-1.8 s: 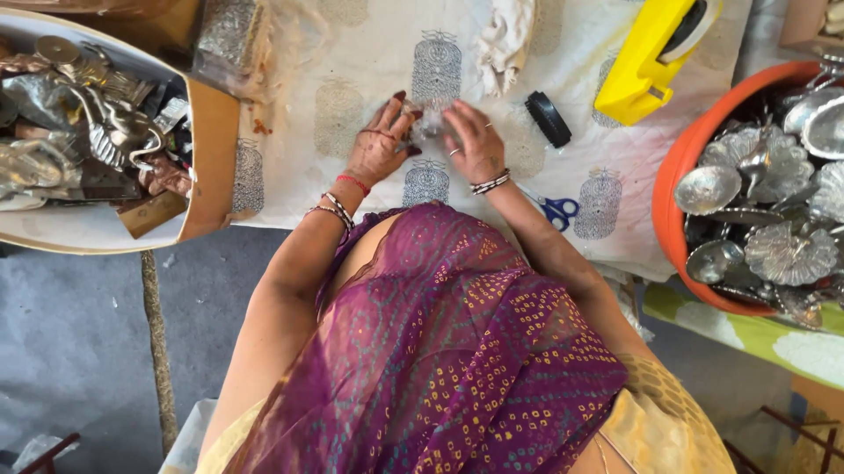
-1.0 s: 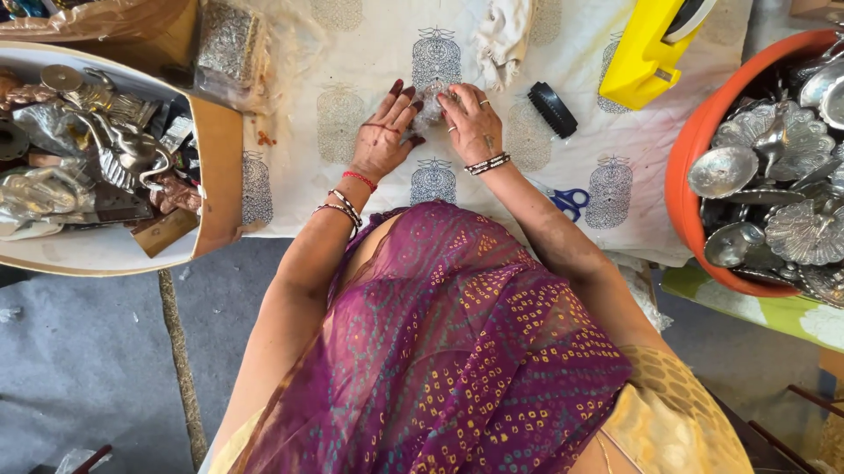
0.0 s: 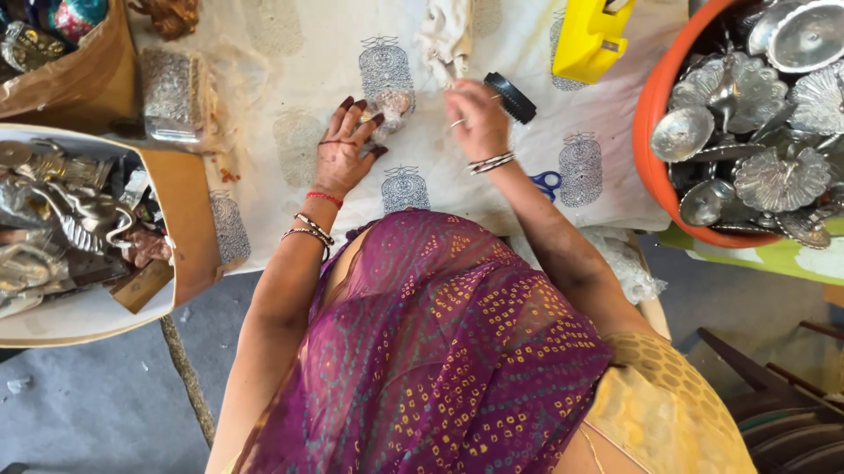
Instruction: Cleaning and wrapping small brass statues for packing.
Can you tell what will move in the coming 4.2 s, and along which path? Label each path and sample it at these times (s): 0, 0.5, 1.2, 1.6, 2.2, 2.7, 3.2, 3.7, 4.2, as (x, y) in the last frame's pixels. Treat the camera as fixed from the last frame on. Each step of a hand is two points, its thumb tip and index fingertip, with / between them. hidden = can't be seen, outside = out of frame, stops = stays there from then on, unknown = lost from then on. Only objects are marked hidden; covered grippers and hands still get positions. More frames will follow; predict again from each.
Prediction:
right hand: (453, 105)/(451, 93) (625, 25)/(641, 16) (613, 27)/(611, 34) (617, 22)/(613, 26) (635, 23)/(631, 27) (618, 45)/(613, 55) (609, 53)/(607, 62) (611, 57)/(613, 66) (511, 96)/(510, 95)

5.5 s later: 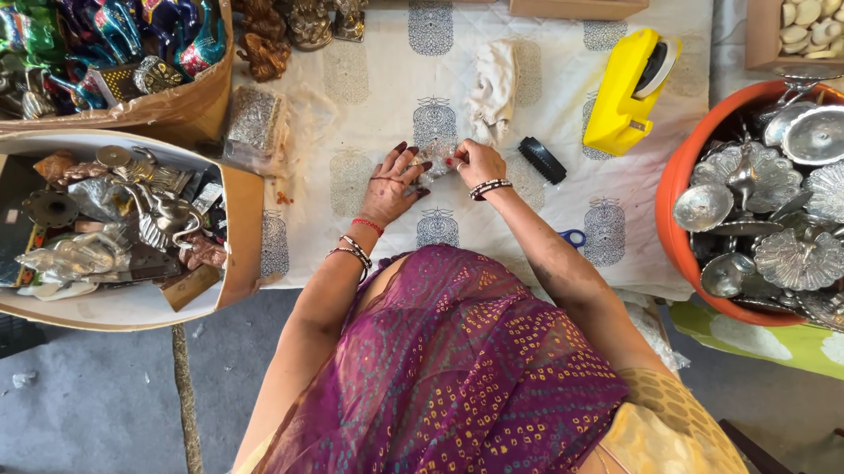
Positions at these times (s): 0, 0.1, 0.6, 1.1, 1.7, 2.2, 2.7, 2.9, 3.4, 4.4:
right hand: (452, 162)/(459, 158) (460, 162)/(465, 160) (583, 140)/(585, 140) (633, 135)/(641, 136) (646, 110)/(649, 118) (644, 107)/(644, 110) (652, 113)/(650, 118) (644, 125)/(642, 132) (638, 131)/(637, 137) (635, 140)/(639, 147)

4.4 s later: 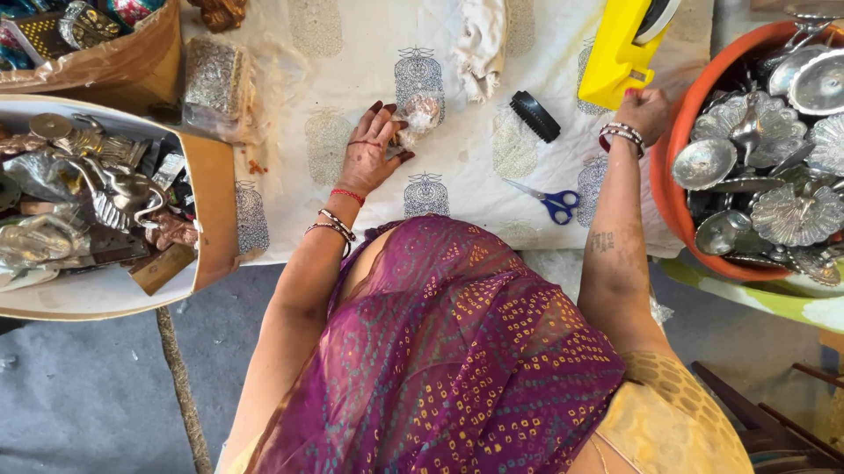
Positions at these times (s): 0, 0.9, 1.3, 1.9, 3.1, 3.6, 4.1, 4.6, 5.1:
small statue wrapped in clear plastic: (418, 117) (404, 137) (404, 132) (409, 128) (394, 110) (361, 108) (377, 116) (413, 147) outside
left hand: (410, 156)/(404, 127) (406, 161)/(399, 126) (406, 159)/(397, 127) (406, 160)/(400, 124) (399, 132)/(378, 107) (342, 97)/(347, 104) (355, 123)/(364, 119) (365, 129)/(366, 123) (342, 119)/(328, 93)
right hand: (628, 91)/(632, 99) (407, 121)/(414, 121) (410, 123)/(417, 122) (415, 127)/(426, 121) (448, 129)/(447, 127) (449, 130)/(448, 130) (445, 124)/(446, 118) (429, 142)/(431, 124) outside

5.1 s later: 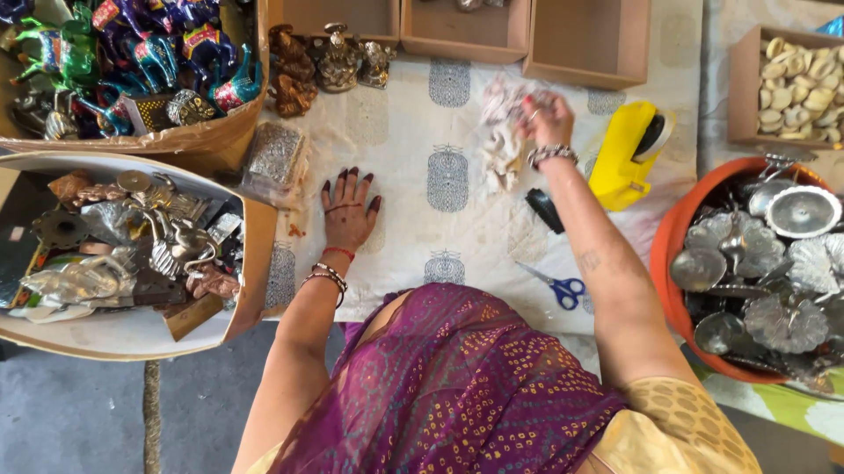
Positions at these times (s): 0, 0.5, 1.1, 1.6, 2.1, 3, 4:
small statue wrapped in clear plastic: (512, 103) outside outside outside outside (517, 28) (517, 28)
white cleaning cloth: (504, 155) (504, 155) (504, 155) (504, 155) (504, 155) (492, 164) (496, 176)
small copper-coloured statue: (293, 95) (293, 95) (293, 95) (293, 95) (293, 95) (293, 95) (323, 114)
left hand: (378, 197)/(369, 175) (379, 186)/(370, 165) (381, 182)/(372, 160) (381, 182)/(372, 160) (380, 182)/(372, 159) (381, 190)/(373, 168) (352, 115)/(351, 110)
right hand: (525, 99)/(536, 93) outside outside outside outside (476, 204)/(485, 177) (480, 216)/(491, 188)

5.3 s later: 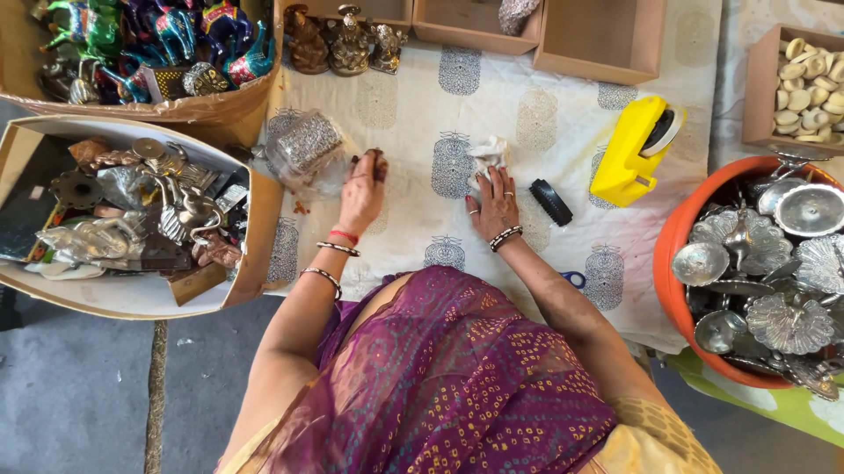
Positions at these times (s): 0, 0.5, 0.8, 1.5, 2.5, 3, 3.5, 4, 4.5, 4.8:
small copper-coloured statue: (374, 167) (375, 167) (384, 177) (374, 164) (378, 181) (411, 169) (414, 173) (413, 165) (445, 163) (449, 161)
packet of clear plastic bags: (307, 147) (307, 147) (307, 147) (307, 147) (295, 151) (289, 116) (290, 98) (303, 103) stops
left hand: (386, 168)/(381, 155) (384, 174)/(378, 151) (394, 186)/(403, 178) (374, 180)/(384, 166) (365, 199)/(364, 176) (342, 152)/(347, 126) (344, 137)/(352, 113) (376, 158)/(382, 155) (318, 136)/(323, 120) (362, 155)/(340, 138)
right hand: (469, 199)/(481, 172) (470, 198)/(482, 172) (468, 199)/(480, 173) (461, 202)/(473, 177) (385, 189)/(388, 171) (408, 175)/(420, 171) (407, 175)/(423, 177) (405, 167)/(419, 159) (444, 164)/(459, 165) (447, 166)/(465, 166)

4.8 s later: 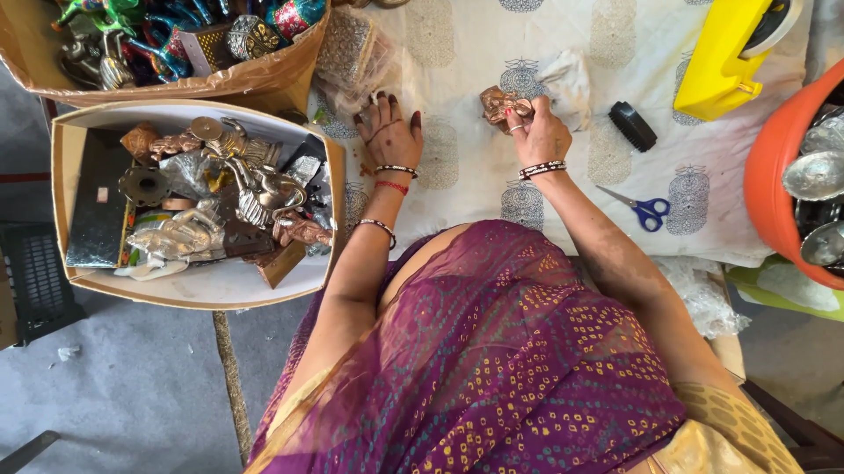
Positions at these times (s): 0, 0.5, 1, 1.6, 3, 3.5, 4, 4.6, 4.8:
small copper-coloured statue: (505, 108) (504, 111) (490, 103) (492, 112) stops
left hand: (416, 114)/(390, 98) (414, 127)/(391, 94) (459, 190)/(451, 150) (466, 202)/(465, 177) (464, 200)/(464, 178) (461, 106)/(459, 86) (404, 120)/(401, 111) (441, 133)/(437, 112) (481, 129)/(470, 82)
right hand: (510, 114)/(530, 112) (511, 118)/(531, 114) (488, 95)/(504, 70) (388, 132)/(374, 127) (457, 162)/(456, 158) (515, 189)/(513, 180) (554, 162)/(549, 159) (534, 108)/(541, 75) (535, 141)/(538, 118)

